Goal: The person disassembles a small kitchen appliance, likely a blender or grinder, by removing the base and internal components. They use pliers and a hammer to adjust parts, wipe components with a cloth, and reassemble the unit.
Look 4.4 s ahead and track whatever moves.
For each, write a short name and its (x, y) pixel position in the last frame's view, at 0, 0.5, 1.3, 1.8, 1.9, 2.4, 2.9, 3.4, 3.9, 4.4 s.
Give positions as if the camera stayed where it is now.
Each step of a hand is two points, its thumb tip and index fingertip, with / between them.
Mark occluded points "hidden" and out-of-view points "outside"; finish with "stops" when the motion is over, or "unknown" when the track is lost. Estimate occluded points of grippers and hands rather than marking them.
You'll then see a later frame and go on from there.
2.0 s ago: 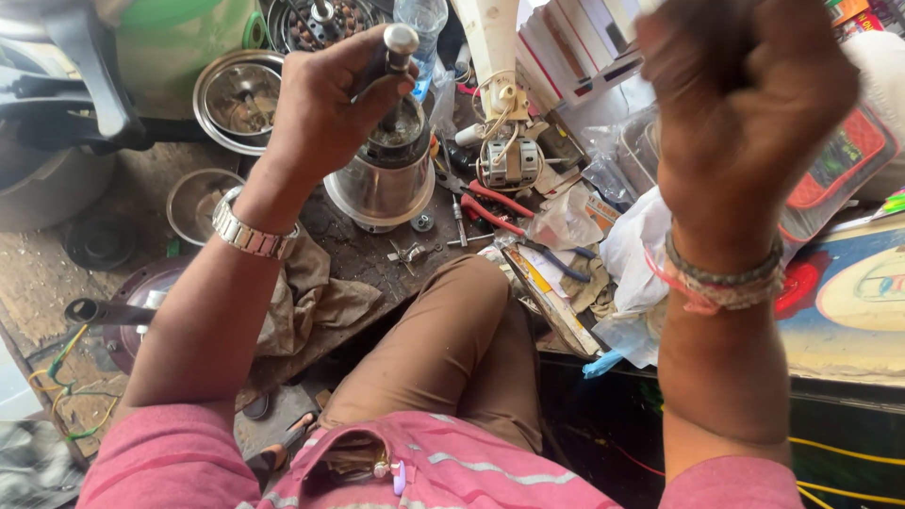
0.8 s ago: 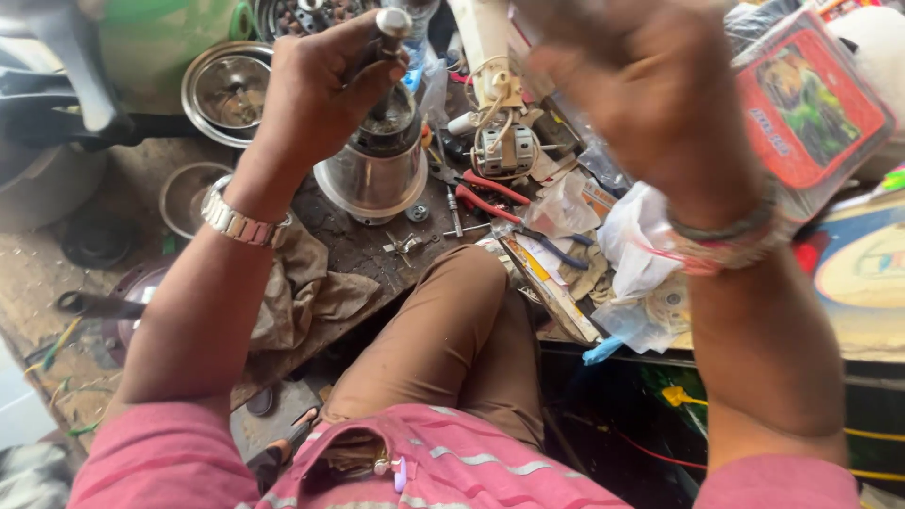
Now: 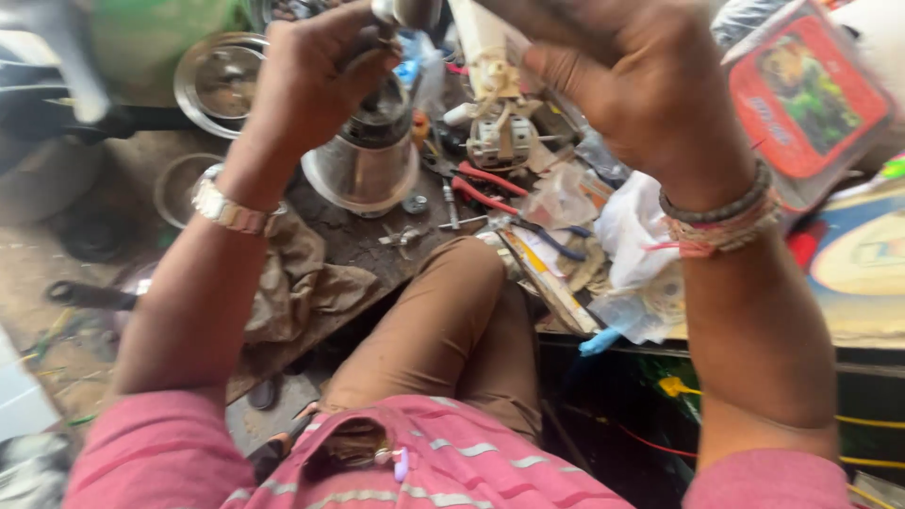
ball-peen hammer with wooden handle: (516, 17) hidden hidden hidden hidden (486, 17) (475, 27) (513, 205) (375, 295) (367, 297)
steel punch: (385, 31) (375, 40) (369, 45) (372, 53) (382, 44) (375, 48) (381, 61) (320, 67) (341, 150) hidden
steel mixer jar: (363, 153) (363, 153) (363, 153) (363, 153) (363, 153) (363, 153) (363, 153) (363, 153) (360, 116) (190, 155)
left hand: (394, 57)/(394, 29) (387, 52)/(377, 44) (376, 59)/(371, 36) (380, 61)/(375, 35) (386, 63)/(379, 37) (381, 62)/(379, 28) (381, 71)/(382, 33) (372, 91)/(330, 14) (393, 157)/(342, 49) (61, 176)/(111, 133)
right hand: (560, 65)/(578, 24) (586, 36)/(607, 32) (552, 15)/(570, 23) (561, 29)/(575, 45) (516, 53)/(533, 66) (544, 64)/(552, 85) (498, 77)/(488, 1) (512, 234)/(521, 204) (390, 317)/(390, 299) (379, 231)/(393, 200)

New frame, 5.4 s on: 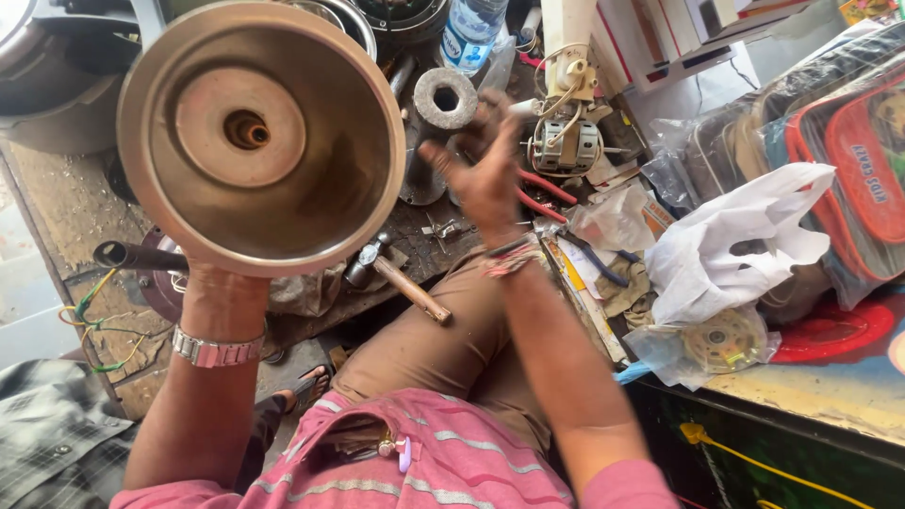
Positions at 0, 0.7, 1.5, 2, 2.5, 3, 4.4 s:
ball-peen hammer with wooden handle: (402, 281) (402, 281) (402, 281) (402, 281) (390, 278) (689, 224) (797, 129)
steel punch: hidden hidden (91, 111) (392, 84) (419, 69) (481, 31) (486, 42)
steel mixer jar: (259, 139) (193, 148) (274, 106) (436, 94) (459, 158) (448, 178) (448, 178)
flanged metal pipe stand: (436, 134) (415, 201) (428, 118) (419, 192) stops
left hand: (172, 142)/(225, 115) (128, 141)/(189, 113) (111, 101)/(176, 69) (444, 120)/(392, 42) (470, 110)/(441, 52) (518, 52)/(530, 28) (509, 71)/(508, 52)
right hand: (414, 153)/(459, 104) (408, 162)/(400, 172) (387, 155)/(388, 142) (408, 228)/(433, 188) (404, 304)/(403, 269) (642, 271)/(690, 230) (729, 159)/(793, 89)

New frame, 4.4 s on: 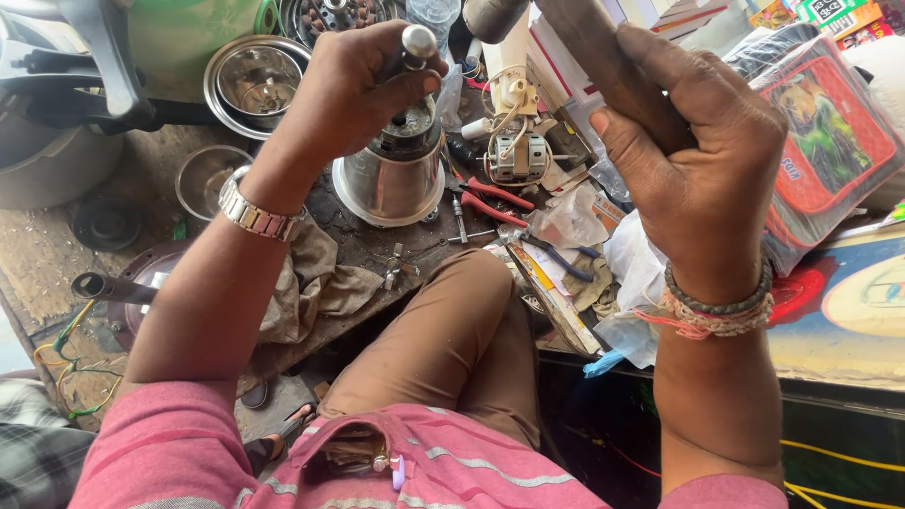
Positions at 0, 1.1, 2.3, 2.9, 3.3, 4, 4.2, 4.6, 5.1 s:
ball-peen hammer with wooden handle: (601, 57) (486, 151) (354, 320) stops
steel punch: (414, 57) (389, 45) (381, 185) (240, 183) (99, 231) (87, 235) (95, 230) (108, 222) (368, 156)
steel mixer jar: (392, 167) (392, 167) (406, 130) (353, 82) (218, 100) (220, 120) (233, 124) (255, 121) (402, 156)
flanged metal pipe stand: (382, 206) (382, 206) (382, 206) (382, 206) (387, 167) (382, 272) (393, 196) (398, 186) hidden
small steel mixer blade: (394, 263) (394, 263) (409, 250) (434, 233) (452, 220) stops
left hand: (437, 78)/(435, 63) (418, 63)/(411, 55) (419, 190)/(408, 106) (338, 142)/(226, 71) (211, 151)/(109, 123) (185, 187)/(89, 201) (180, 187)/(96, 186) (228, 167)/(125, 143) (424, 164)/(366, 68)
right hand: (610, 118)/(635, 53) (516, 199)/(517, 147) (424, 251)/(414, 234) (410, 228)/(432, 184) (359, 154)/(368, 161) (368, 235)/(364, 250) (356, 208)/(370, 202) (370, 194)/(374, 184) (429, 252)/(463, 215)

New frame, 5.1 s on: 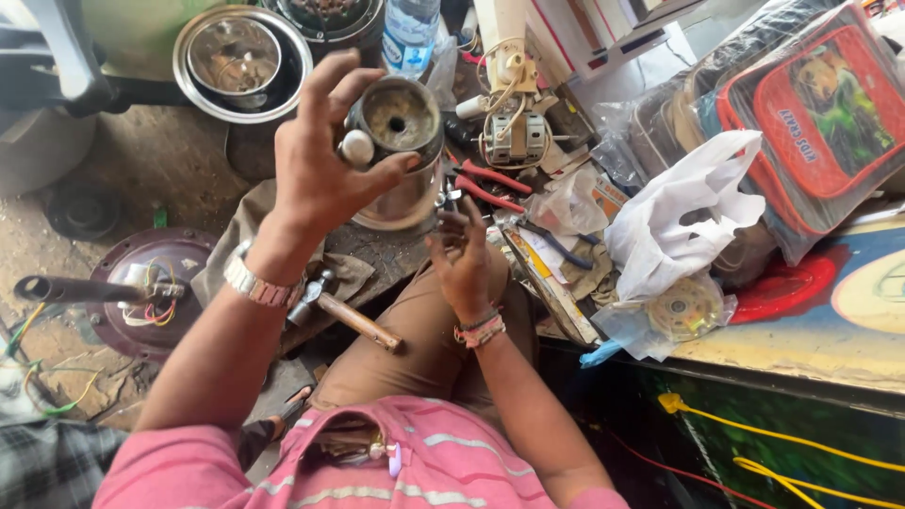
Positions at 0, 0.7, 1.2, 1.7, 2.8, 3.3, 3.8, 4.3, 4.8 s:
steel punch: (356, 147) (370, 120) (405, 139) (311, 224) (429, 268) (399, 259) (378, 254) (362, 247) (360, 246)
steel mixer jar: (394, 144) (411, 148) (418, 147) (403, 146) stops
plastic spare-part packet with black label: hidden hidden hidden hidden (546, 231) (462, 263) (445, 262) (438, 267) (423, 279)
left hand: (419, 153)/(349, 47) (411, 158)/(406, 56) (440, 161)/(421, 79) (348, 213)/(307, 167) (462, 293)/(454, 246) (429, 291)/(434, 276) (412, 286)/(419, 271) (401, 270)/(402, 267) (394, 258)/(387, 267)
right hand: (427, 239)/(462, 199) (435, 243)/(446, 222) (540, 234)/(549, 218) (545, 209)/(554, 196) (556, 238)/(570, 223) (492, 243)/(495, 237) (491, 252)/(492, 224) (483, 263)/(465, 255) (451, 300)/(438, 281)

